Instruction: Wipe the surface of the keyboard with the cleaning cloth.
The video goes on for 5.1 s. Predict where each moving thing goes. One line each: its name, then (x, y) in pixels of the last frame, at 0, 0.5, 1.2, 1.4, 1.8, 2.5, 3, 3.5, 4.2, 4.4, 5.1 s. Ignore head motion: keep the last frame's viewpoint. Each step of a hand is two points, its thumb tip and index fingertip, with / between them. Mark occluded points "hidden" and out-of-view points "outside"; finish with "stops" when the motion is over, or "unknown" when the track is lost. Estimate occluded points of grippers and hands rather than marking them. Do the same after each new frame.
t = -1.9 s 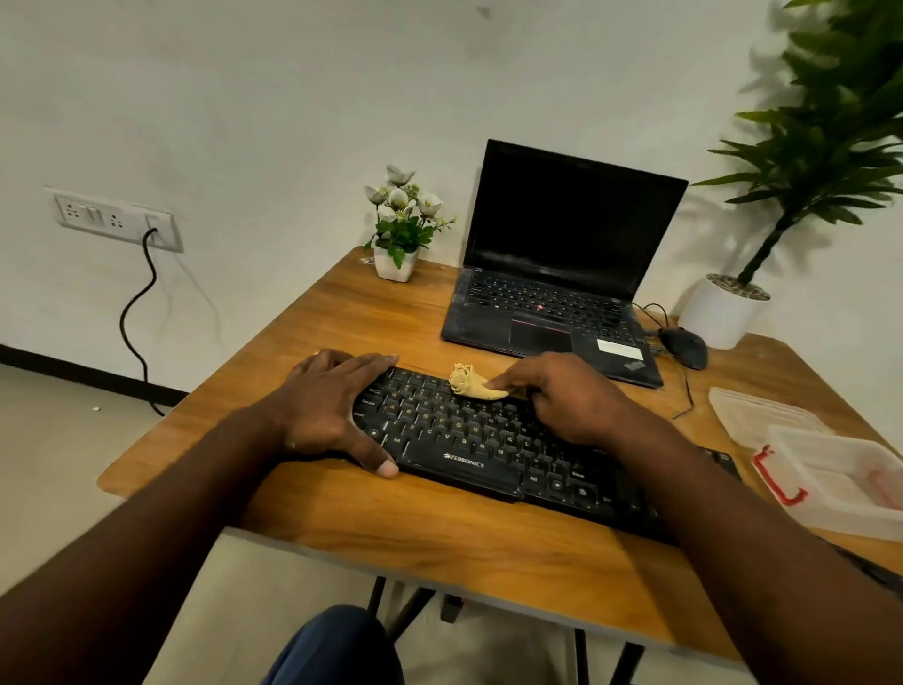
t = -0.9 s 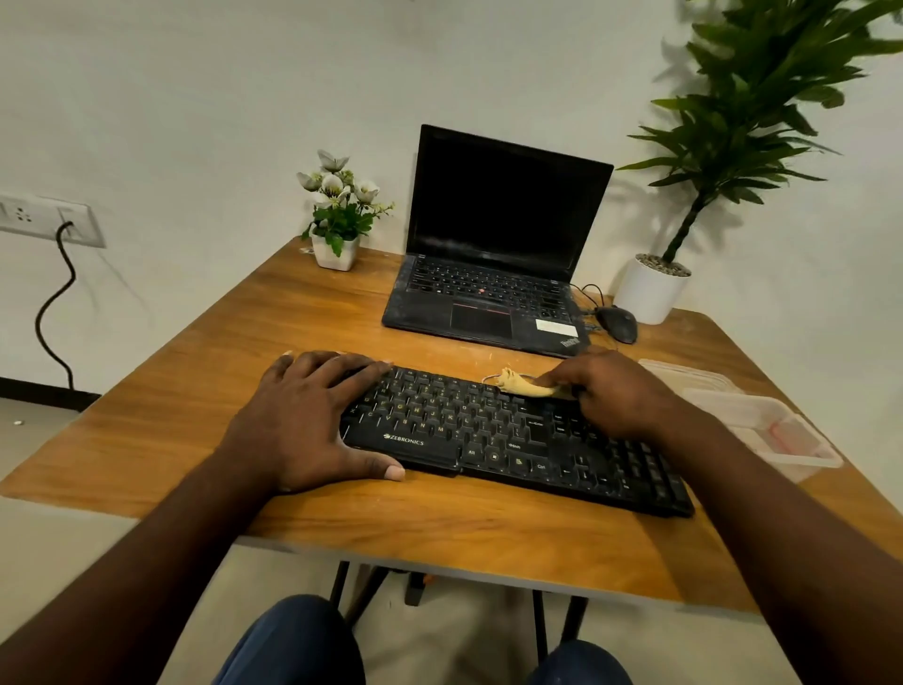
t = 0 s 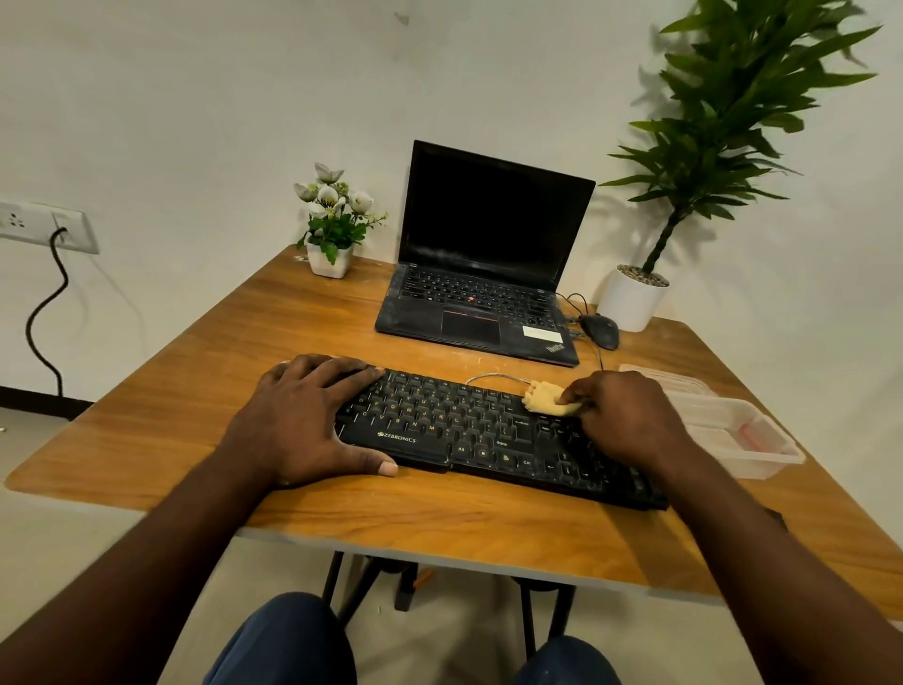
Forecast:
yellow cleaning cloth: (547, 400) (486, 383) (369, 359) (341, 352) (299, 354) (445, 378) (473, 383) (304, 355) (282, 394) (292, 404) (299, 354)
black external keyboard: (491, 431) (482, 429) (468, 429) (468, 429) (466, 426) (466, 424) (468, 423) (464, 430) (468, 428) (468, 426) (450, 415)
left hand: (395, 459)/(380, 358) (365, 435)/(332, 341) (354, 451)/(296, 346) (352, 451)/(303, 353) (350, 448)/(301, 360) (352, 445)/(305, 353) (352, 447)/(302, 355) (339, 446)/(285, 346) (310, 439)/(277, 321) (321, 431)/(278, 335) (306, 419)/(264, 353)
right hand: (586, 409)/(555, 396) (503, 394)/(494, 370) (381, 373)/(370, 347) (350, 359)/(345, 342) (335, 361)/(306, 345) (482, 380)/(449, 377) (501, 390)/(490, 387) (325, 362)/(315, 349) (290, 421)/(267, 415) (306, 425)/(290, 393) (319, 342)/(297, 333)

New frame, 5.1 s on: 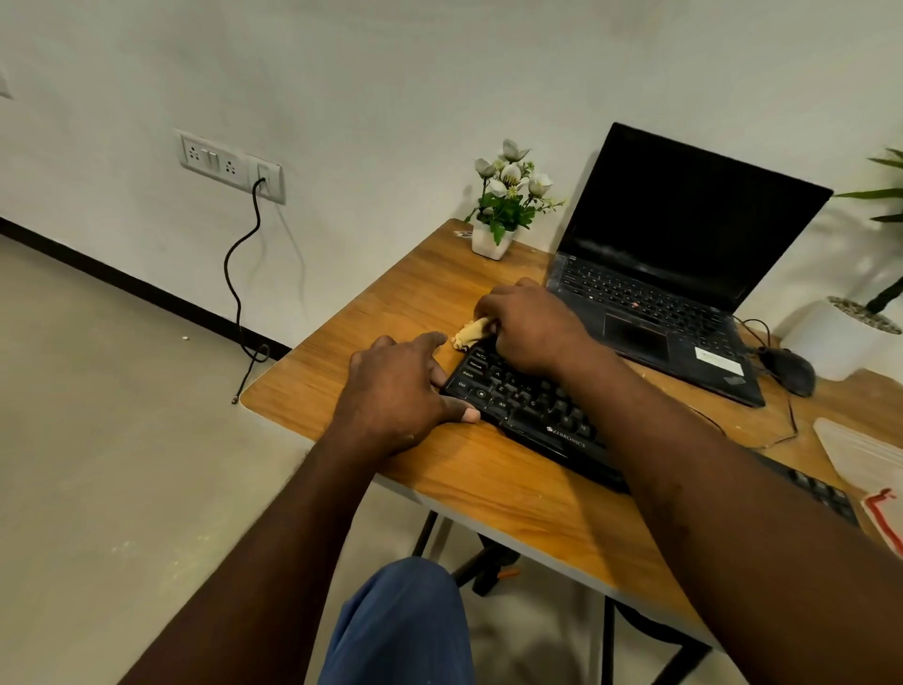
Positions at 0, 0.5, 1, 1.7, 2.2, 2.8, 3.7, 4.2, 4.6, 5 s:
yellow cleaning cloth: (471, 333) (446, 369) (501, 405) (490, 403) (486, 404) (562, 449) (526, 382) (503, 343) (549, 366) (581, 380)
black external keyboard: (635, 436) (647, 442) (656, 453) (647, 451) (653, 454) (662, 460) (667, 457) stops
left hand: (480, 403)/(445, 327) (476, 401)/(437, 318) (487, 408)/(461, 323) (479, 424)/(506, 331) (467, 417)/(506, 321) (510, 447)/(518, 329) (516, 448)/(513, 310) (519, 449)/(507, 302) (522, 448)/(516, 312) (531, 459)/(530, 330)
right hand: (494, 326)/(473, 312) (470, 371)/(440, 359) (534, 425)/(500, 401) (506, 416)/(486, 393) (481, 417)/(471, 385) (577, 482)/(557, 446) (525, 387)/(528, 360) (512, 346)/(499, 323) (568, 372)/(544, 352) (600, 389)/(580, 363)

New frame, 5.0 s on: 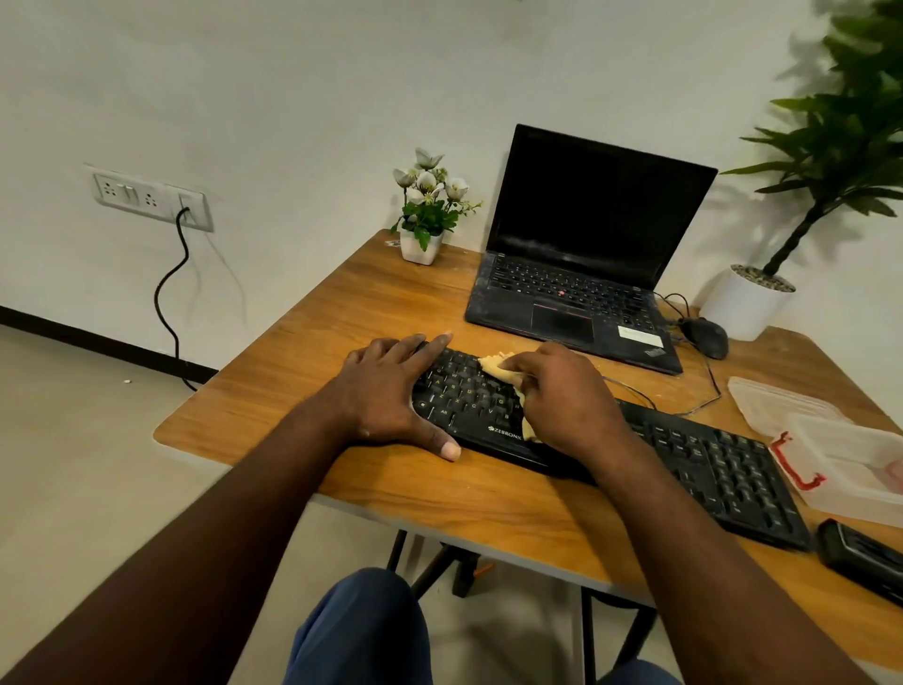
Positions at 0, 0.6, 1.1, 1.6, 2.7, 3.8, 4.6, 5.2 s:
yellow cleaning cloth: (502, 370) (507, 397) (428, 371) (515, 395) (431, 371) (481, 405) (524, 368) (529, 371)
left hand: (458, 452)/(449, 329) (462, 456)/(444, 318) (458, 454)/(433, 307) (460, 451)/(436, 312) (461, 451)/(437, 312) (463, 449)/(438, 318) (462, 447)/(446, 324) (462, 447)/(444, 325)
right hand: (521, 376)/(501, 354) (526, 405)/(498, 385) (442, 373)/(426, 351) (539, 401)/(512, 383) (445, 381)/(423, 361) (510, 423)/(470, 407) (540, 372)/(526, 347) (553, 383)/(532, 359)

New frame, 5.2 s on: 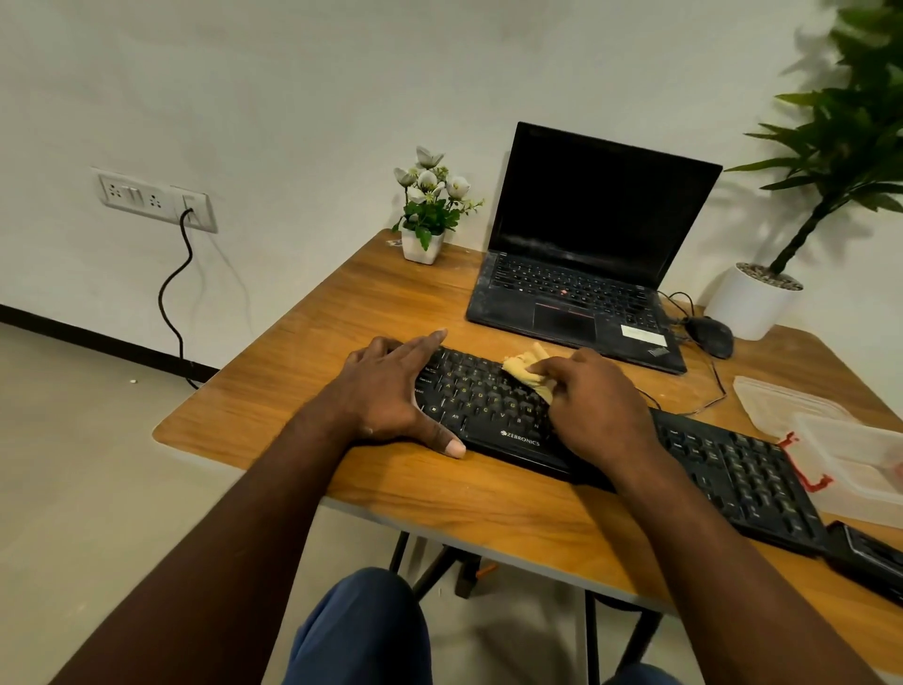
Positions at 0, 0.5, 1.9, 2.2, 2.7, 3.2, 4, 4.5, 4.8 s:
yellow cleaning cloth: (529, 370) (495, 365) (564, 393) (511, 382) (608, 394) (572, 388) (624, 409) (618, 432) (589, 448)
black external keyboard: (594, 438) (595, 438) (614, 443) (604, 443) (607, 442) (604, 442) (605, 441) (604, 441) (594, 436)
left hand: (460, 447)/(443, 324) (459, 448)/(443, 320) (501, 458)/(508, 332) (505, 462)/(502, 352) (518, 465)/(513, 355) (520, 466)/(511, 355) (529, 469)/(514, 356) (554, 485)/(546, 365) (563, 495)/(575, 370)
right hand: (553, 383)/(532, 358) (518, 388)/(499, 352) (588, 408)/(573, 381) (528, 398)/(515, 360) (632, 408)/(616, 371) (595, 406)/(574, 375) (649, 431)/(628, 389) (656, 459)/(624, 421) (609, 474)/(579, 439)

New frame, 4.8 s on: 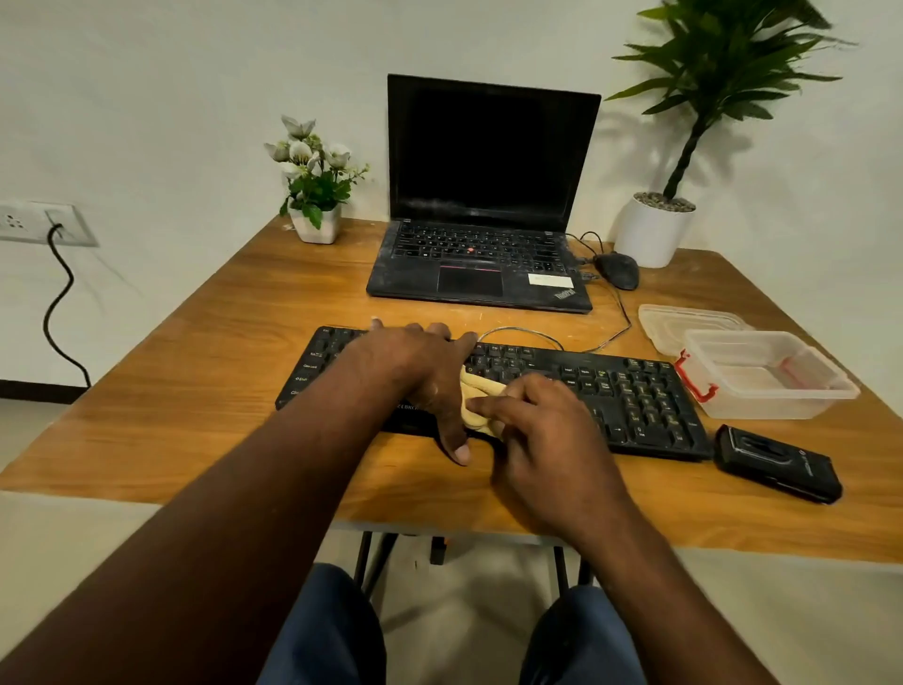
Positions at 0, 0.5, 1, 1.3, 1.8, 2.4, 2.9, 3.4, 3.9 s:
yellow cleaning cloth: (481, 403) (482, 353) (512, 347) (510, 348) (504, 342) (510, 339) (479, 347) (500, 354) (510, 356)
left hand: (463, 454)/(473, 327) (467, 451)/(466, 339) (466, 454)/(460, 337) (471, 455)/(459, 335) (469, 459)/(460, 338) stops
right hand: (504, 424)/(471, 396) (500, 368)/(482, 334) (532, 356)/(514, 327) (532, 358)/(513, 339) (521, 355)/(512, 336) (519, 349)/(516, 330) (497, 363)/(470, 341) (541, 377)/(503, 357) (538, 365)/(512, 356)

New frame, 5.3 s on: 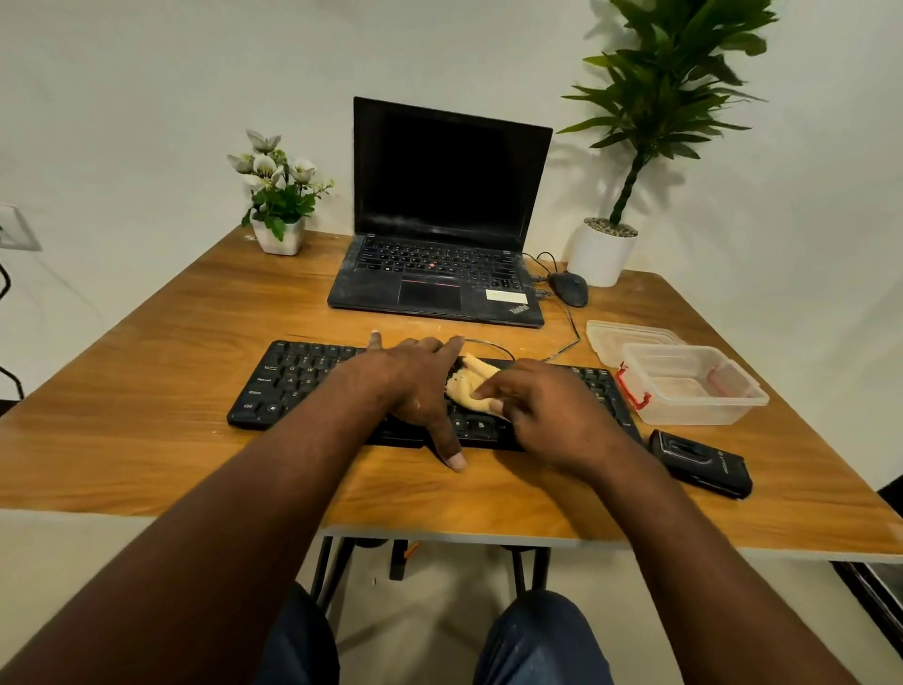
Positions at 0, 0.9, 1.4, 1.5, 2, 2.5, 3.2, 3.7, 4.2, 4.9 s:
yellow cleaning cloth: (476, 387) (566, 385) (538, 418) (568, 424) (547, 418) (523, 393) (640, 418) (551, 405) (666, 416) (565, 418)
black external keyboard: (444, 397) (437, 399) (434, 401) (433, 402) (434, 404) (434, 405) (432, 405) (417, 400) stops
left hand: (460, 460)/(460, 330) (520, 461)/(501, 346) (518, 464)/(498, 348) (519, 466)/(496, 350) (517, 467)/(494, 351) (511, 463)/(496, 350) (562, 458)/(536, 346) (531, 464)/(523, 358) stops
right hand: (499, 402)/(474, 387) (582, 399)/(568, 374) (568, 477)/(533, 452) (598, 479)/(564, 456) (561, 462)/(544, 421) (519, 434)/(515, 388) (659, 440)/(662, 414) (555, 447)/(539, 408) (687, 415)/(692, 392) (575, 454)/(567, 420)

